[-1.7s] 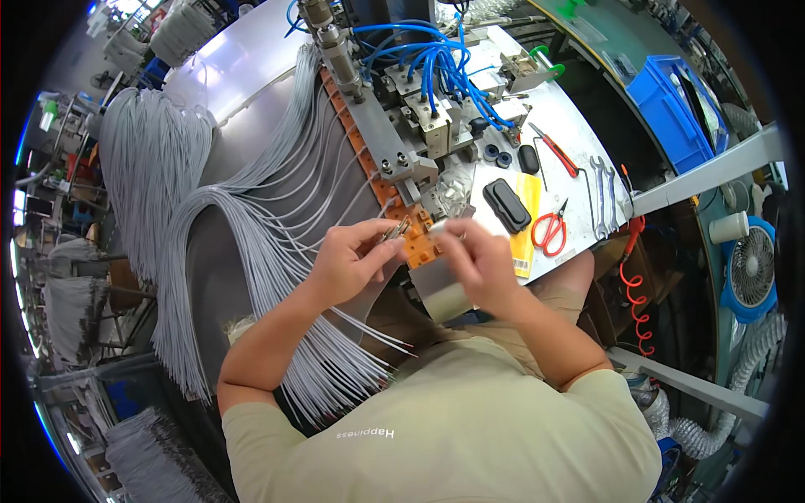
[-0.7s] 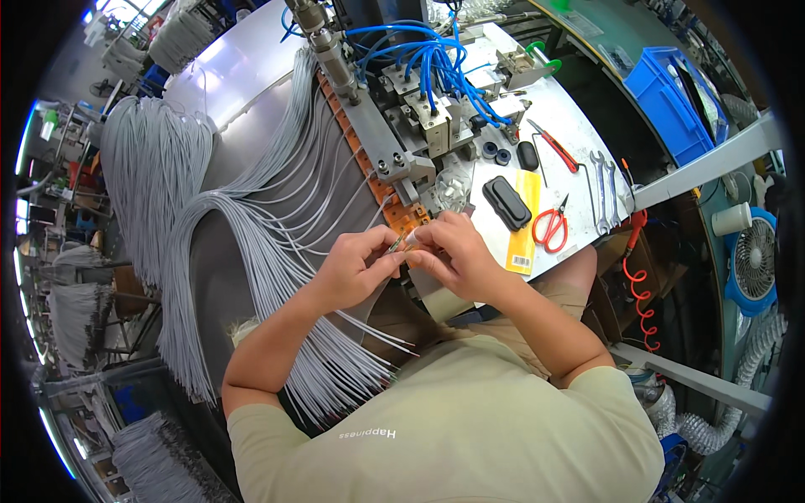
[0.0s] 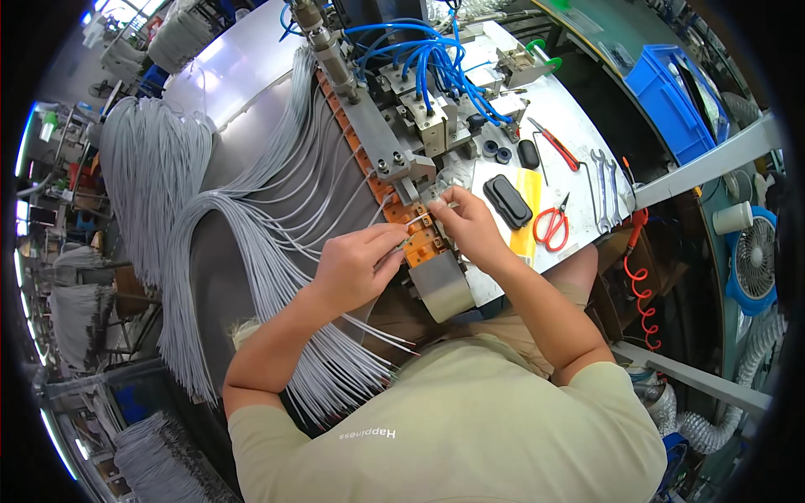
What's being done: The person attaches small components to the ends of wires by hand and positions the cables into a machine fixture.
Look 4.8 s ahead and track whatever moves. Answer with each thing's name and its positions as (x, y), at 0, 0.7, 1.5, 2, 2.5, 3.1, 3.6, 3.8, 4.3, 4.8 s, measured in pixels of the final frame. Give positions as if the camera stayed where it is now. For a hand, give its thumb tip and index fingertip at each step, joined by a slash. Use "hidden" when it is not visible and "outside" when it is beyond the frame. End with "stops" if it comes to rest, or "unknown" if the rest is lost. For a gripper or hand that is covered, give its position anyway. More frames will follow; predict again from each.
small white connector: hidden hidden (413, 230) (411, 237) (413, 239) (428, 212) (434, 210) hidden hidden hidden
left hand: (401, 254)/(407, 235) (381, 248)/(386, 235) (401, 247)/(402, 238) (399, 252)/(398, 239) (403, 252)/(405, 244) (403, 266)/(413, 248) (401, 251)/(406, 235) (399, 252)/(405, 231) (405, 244)/(407, 234) (404, 246)/(403, 233)
right hand: (430, 207)/(439, 212) (429, 207)/(440, 210) (422, 240)/(420, 232) (416, 250)/(412, 239) (416, 255)/(416, 244) (433, 208)/(442, 213) (435, 204)/(440, 209) (443, 210)/(447, 214) (422, 246)/(424, 232) (425, 244)/(423, 235)

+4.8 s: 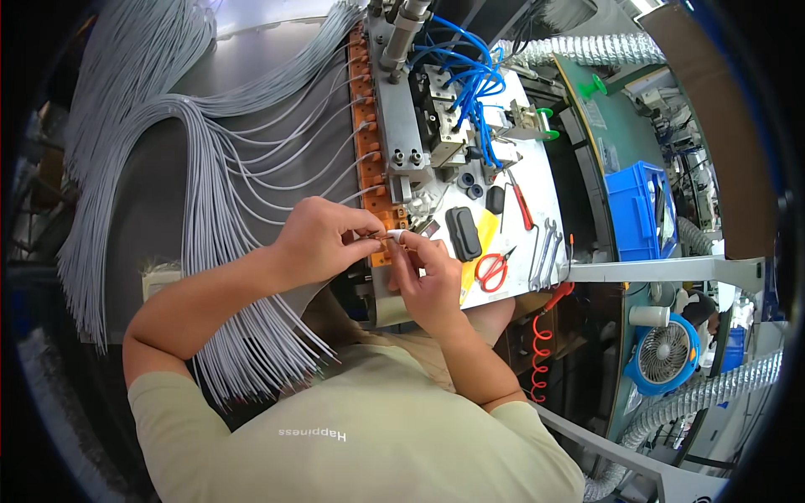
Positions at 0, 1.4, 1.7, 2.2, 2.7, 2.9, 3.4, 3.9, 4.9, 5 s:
gray cable: hidden hidden hidden hidden hidden hidden (265, 223) (266, 221) (260, 208) (252, 210)
small white connector: (395, 234) (402, 218) (400, 218) (405, 215) hidden hidden hidden hidden hidden hidden
small white connector: hidden hidden hidden hidden (440, 227) (406, 233) (392, 236) (392, 236) (402, 220) (400, 218)
left hand: (374, 243)/(378, 230) (366, 247)/(378, 234) (354, 235)/(365, 226) (356, 233)/(365, 221) (373, 245)/(386, 231) (376, 244)/(383, 229) (374, 244)/(379, 230) (371, 243)/(377, 234) (351, 230)/(362, 221) (349, 230)/(361, 220)
right hand: (393, 249)/(394, 239) (405, 216)/(410, 224) (404, 214)/(407, 221) (410, 206)/(409, 217) (430, 231)/(432, 233) (398, 246)/(405, 237) (390, 248)/(392, 240) (388, 248)/(392, 242) (410, 213)/(408, 223) (408, 213)/(406, 222)

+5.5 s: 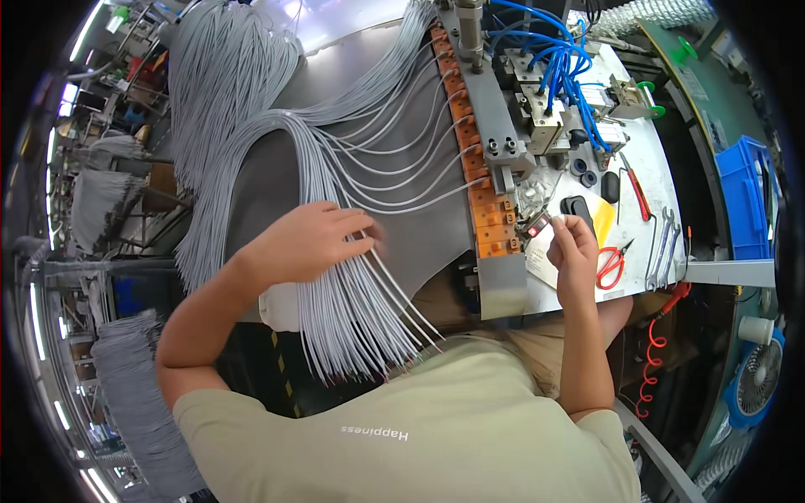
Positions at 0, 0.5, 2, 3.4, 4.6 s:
bunch of gray cables: (317, 191) (324, 165) (346, 197) (355, 185) (344, 192)
small white connector: (555, 220) (557, 234) (501, 224) (513, 209) hidden
left hand: (347, 248)/(366, 247) (339, 239)/(348, 237) (481, 236)/(480, 223) (476, 231)/(488, 212) (474, 232)/(476, 217)
right hand: (556, 220)/(553, 226) (555, 233)/(554, 238) (499, 236)/(500, 230) (510, 214)/(520, 215) (492, 236)/(497, 222)

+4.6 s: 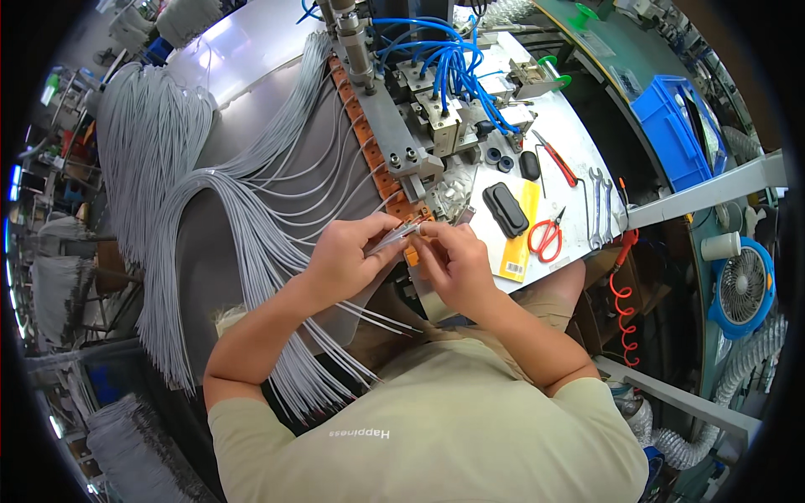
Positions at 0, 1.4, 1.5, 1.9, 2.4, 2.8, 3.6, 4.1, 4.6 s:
small white connector: (419, 229) (440, 211) (435, 211) (434, 212) hidden hidden hidden hidden hidden
small white connector: hidden hidden hidden hidden (417, 231) (419, 228) (418, 229) (430, 212) hidden
left hand: (399, 245)/(399, 231) (392, 247)/(399, 228) (395, 267)/(405, 249) (395, 251)/(404, 235) (398, 244)/(403, 230) (399, 244)/(402, 229) (392, 243)/(400, 231) (394, 260)/(410, 239) (395, 241)/(400, 231)
right hand: (418, 245)/(418, 230) (435, 210)/(443, 212) (440, 208)/(446, 216) (436, 206)/(441, 213) (416, 245)/(421, 233) (418, 243)/(416, 235) (416, 237)/(424, 232) (434, 207)/(441, 214) (446, 218)/(450, 221)

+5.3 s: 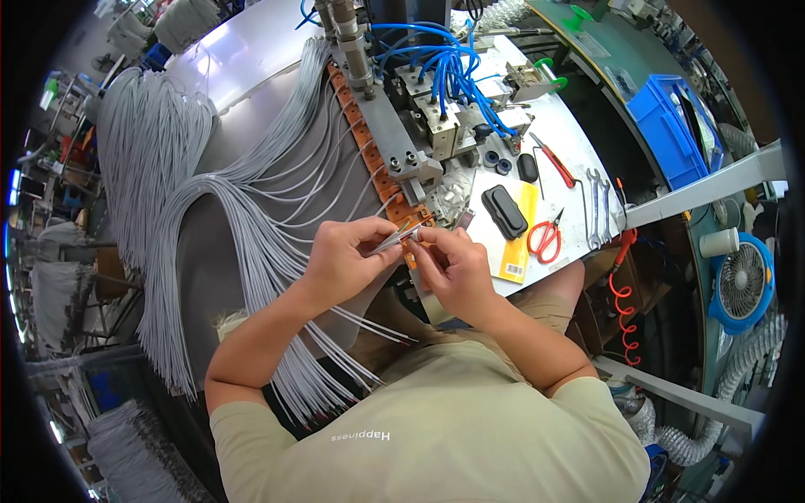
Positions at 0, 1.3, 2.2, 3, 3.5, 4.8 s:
gray cable: (289, 262) (305, 260) (298, 247) (298, 247) (298, 247) hidden
small white connector: (415, 234) (430, 216) hidden hidden hidden hidden
small white connector: hidden hidden (420, 235) (417, 236) (431, 216) hidden
left hand: (398, 249)/(396, 234) (412, 312)/(421, 303) (404, 246)/(407, 237) (400, 253)/(406, 250) (402, 256)/(411, 236) (402, 248)/(407, 239)
right hand: (413, 248)/(412, 242) (436, 207)/(442, 215) (420, 247)/(422, 239) (417, 238)/(428, 235) (436, 208)/(443, 216) (422, 245)/(423, 232)

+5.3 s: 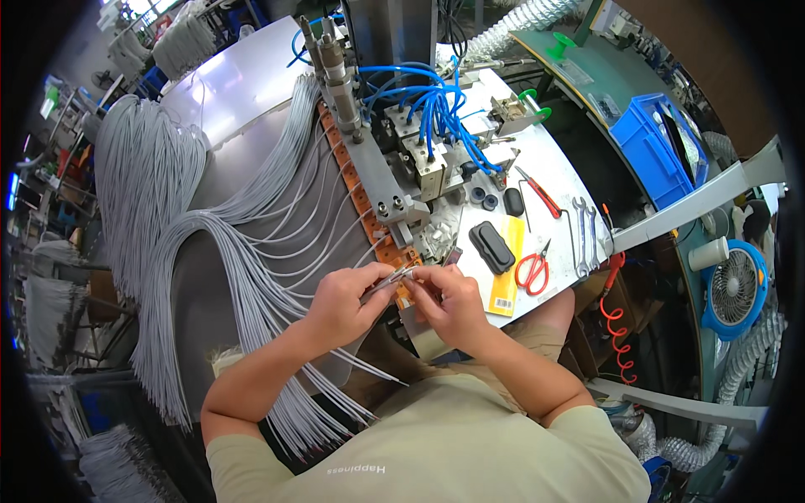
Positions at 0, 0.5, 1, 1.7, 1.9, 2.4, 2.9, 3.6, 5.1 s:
small white connector: (410, 273) (406, 277) (420, 255) hidden hidden hidden hidden hidden hidden
small white connector: hidden hidden hidden (424, 287) (409, 273) (403, 274) (403, 275) (425, 255) hidden
right hand: (409, 285)/(409, 277) (407, 288)/(414, 281) (424, 251)/(430, 260) (425, 288)/(429, 287) (411, 282)/(412, 274) (406, 286)/(405, 277) (405, 286)/(405, 281) (425, 252)/(434, 257) (405, 284)/(406, 281)

